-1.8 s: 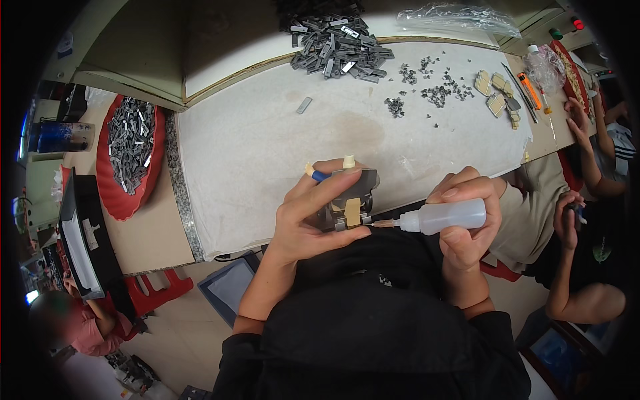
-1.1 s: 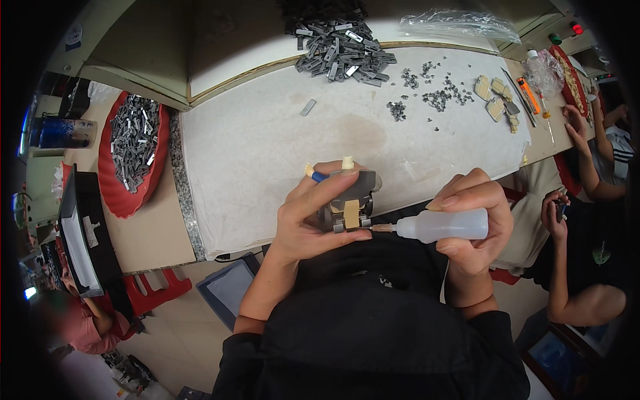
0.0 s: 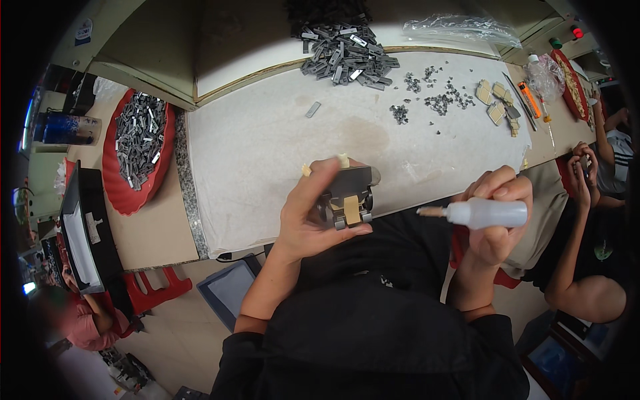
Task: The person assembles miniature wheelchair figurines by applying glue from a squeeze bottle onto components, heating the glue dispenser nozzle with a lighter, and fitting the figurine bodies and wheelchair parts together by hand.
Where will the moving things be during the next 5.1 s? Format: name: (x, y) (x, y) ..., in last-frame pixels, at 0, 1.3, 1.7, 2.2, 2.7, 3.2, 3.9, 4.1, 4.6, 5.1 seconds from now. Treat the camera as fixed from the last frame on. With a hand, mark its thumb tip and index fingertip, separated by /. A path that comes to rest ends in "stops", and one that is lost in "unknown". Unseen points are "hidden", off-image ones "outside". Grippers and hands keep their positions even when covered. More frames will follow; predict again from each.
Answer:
translucent glue squeeze bottle: (486, 213) (461, 143) stops
blue wheelchair figurine: (346, 196) (301, 187) (246, 185) (249, 190) (255, 207) (291, 210) (283, 211) (282, 212) (268, 204) (352, 212)
crumpled white tissue: hidden hidden hidden hidden (310, 68) (349, 216) (374, 200) (351, 218) (300, 65) (245, 59)
left hand: (369, 233)/(337, 154) (337, 209)/(284, 159) (286, 202)/(219, 160) (288, 204)/(230, 166) (303, 215)/(238, 184) (324, 217)/(294, 199) (327, 221)/(274, 194) (324, 223)/(278, 200) (316, 222)/(245, 184) (376, 244)/(352, 182)
right hand: (478, 234)/(495, 194) (454, 153)/(483, 132) (232, 42)/(224, 34) (230, 44)/(220, 33) (280, 61)/(283, 50) (313, 228)/(329, 206) (346, 210)/(353, 192) (321, 231)/(325, 212) (272, 83)/(288, 57) (357, 210)/(361, 184)

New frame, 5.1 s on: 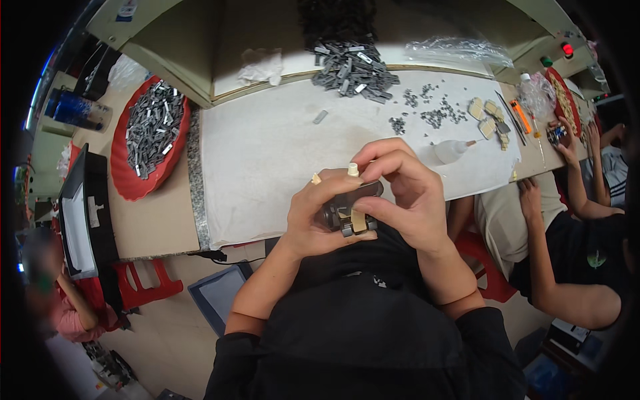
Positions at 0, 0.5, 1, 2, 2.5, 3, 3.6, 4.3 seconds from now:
blue wheelchair figurine: (353, 205) (379, 208) (379, 209) (378, 192) (377, 193) (377, 183) (374, 181) (370, 184)
left hand: (374, 238)/(355, 179) (390, 243)/(382, 185) (395, 233)/(401, 189) (386, 231)/(375, 174) (379, 230)/(365, 175) (366, 230)/(359, 151) (365, 185)/(362, 157) (369, 190)/(363, 163)
right hand: (358, 203)/(363, 179) (381, 208)/(396, 193) (392, 210)/(407, 200) (397, 213)/(394, 172) (375, 227)/(387, 172) (370, 217)/(388, 160) (368, 216)/(381, 157) (363, 214)/(379, 162)

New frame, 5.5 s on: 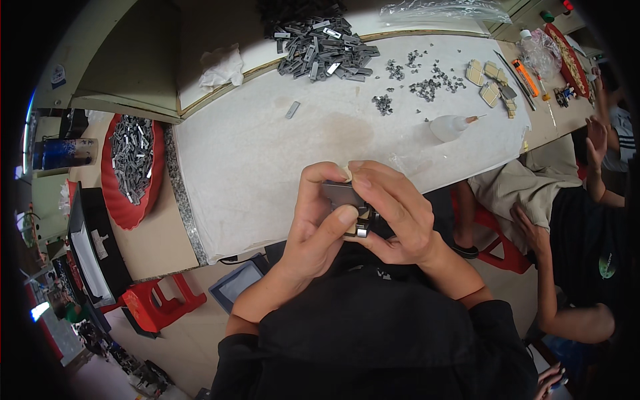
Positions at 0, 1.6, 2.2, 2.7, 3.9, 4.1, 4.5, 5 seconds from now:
blue wheelchair figurine: (348, 205) (266, 154) (254, 176) stops
blue wheelchair figurine: (565, 95) (565, 95) (571, 122) (396, 207) (372, 191) stops
left hand: (352, 211)/(340, 172) (242, 170)/(229, 151) (205, 193)/(173, 173) (399, 247)/(389, 177) (373, 215)/(362, 164) (374, 216)/(364, 166) (377, 218)/(364, 167) (372, 216)/(362, 171)
right hand: (352, 221)/(356, 179) (569, 103)/(572, 100) (573, 127)/(578, 116) (396, 236)/(411, 182) (392, 191)/(401, 185) (393, 193)/(402, 188) stops

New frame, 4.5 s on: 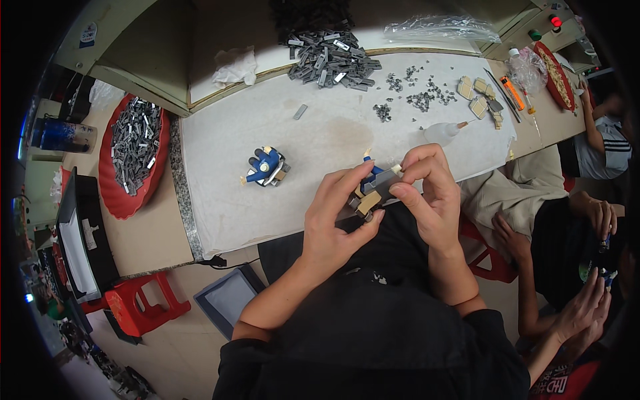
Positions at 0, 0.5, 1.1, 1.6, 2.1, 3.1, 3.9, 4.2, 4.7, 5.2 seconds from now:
blue wheelchair figurine: (374, 190) (369, 191) (368, 196) (375, 195) (377, 198) (380, 198) (373, 176) (370, 171) (367, 173) (372, 179)
left hand: (377, 214)/(368, 165) (372, 213)/(366, 167) (376, 220)/(373, 193) (384, 225)/(378, 190) (383, 227)/(379, 191) (382, 218)/(380, 180) (390, 218)/(355, 144) (387, 210)/(347, 140) (372, 202)/(343, 143) (360, 200)/(345, 153)
right hand: (393, 190)/(404, 186) (391, 192)/(403, 183) (397, 211)/(408, 191) (400, 214)/(414, 195) (400, 213)/(415, 196) (405, 205)/(416, 194) (399, 186)/(407, 167) (390, 194)/(395, 173) (370, 209)/(394, 160) (380, 205)/(399, 142)

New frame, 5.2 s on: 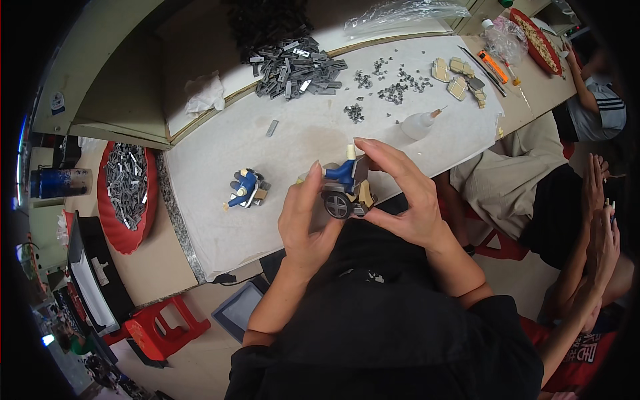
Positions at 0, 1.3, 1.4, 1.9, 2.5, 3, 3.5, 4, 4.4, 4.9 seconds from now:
blue wheelchair figurine: (347, 186) (351, 188) (351, 190) (345, 182) (359, 215) (555, 161) (557, 137) (573, 142) (587, 144) (410, 168)
left hand: (343, 206)/(316, 164) (354, 222)/(315, 157) (352, 224)/(325, 153) (333, 209)/(344, 167) (368, 249)/(332, 175) (393, 231)/(362, 150) (338, 195)/(325, 155) (334, 196)/(332, 162) (336, 195)/(336, 167) (407, 240)/(363, 130)
right hand: (362, 209)/(367, 145) (361, 216)/(371, 156) (361, 213)/(370, 153) (358, 212)/(364, 146) (380, 247)/(369, 181) (557, 201)/(555, 145) (555, 160)/(566, 144) (575, 167)/(578, 147) (586, 169)/(591, 152) (426, 215)/(440, 144)

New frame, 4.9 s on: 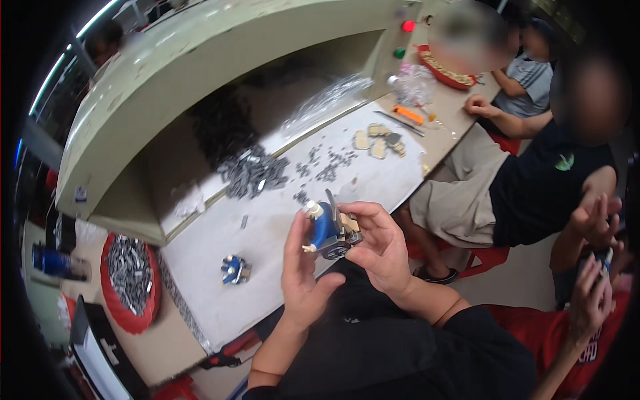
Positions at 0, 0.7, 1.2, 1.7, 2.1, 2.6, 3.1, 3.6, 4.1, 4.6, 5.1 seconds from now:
translucent glue squeeze bottle: (349, 193) (349, 193) (349, 193) (349, 193) (349, 193) (349, 193) (356, 197) (364, 219) (353, 246) (349, 246) (343, 253)
blue wheelchair figurine: (330, 229) (310, 244) (310, 247) (310, 263) (306, 266) (289, 267) (286, 266) (278, 262) (285, 265) stops
left hand: (342, 276)/(295, 215) (317, 268)/(298, 230) (317, 273)/(299, 235) (328, 282)/(307, 239) (338, 284)/(300, 249) (317, 280)/(273, 251) (312, 274)/(270, 250) (304, 269)/(266, 241) (310, 270)/(268, 247) stops
right hand: (350, 255)/(349, 206) (329, 236)/(314, 222) (328, 237)/(320, 226) (316, 241)/(307, 233) (316, 233)/(308, 231) (355, 204)/(369, 171) (358, 205)/(360, 182) (376, 225)/(371, 206) (354, 260)/(359, 231) (349, 260)/(353, 232) (341, 267)/(347, 237)

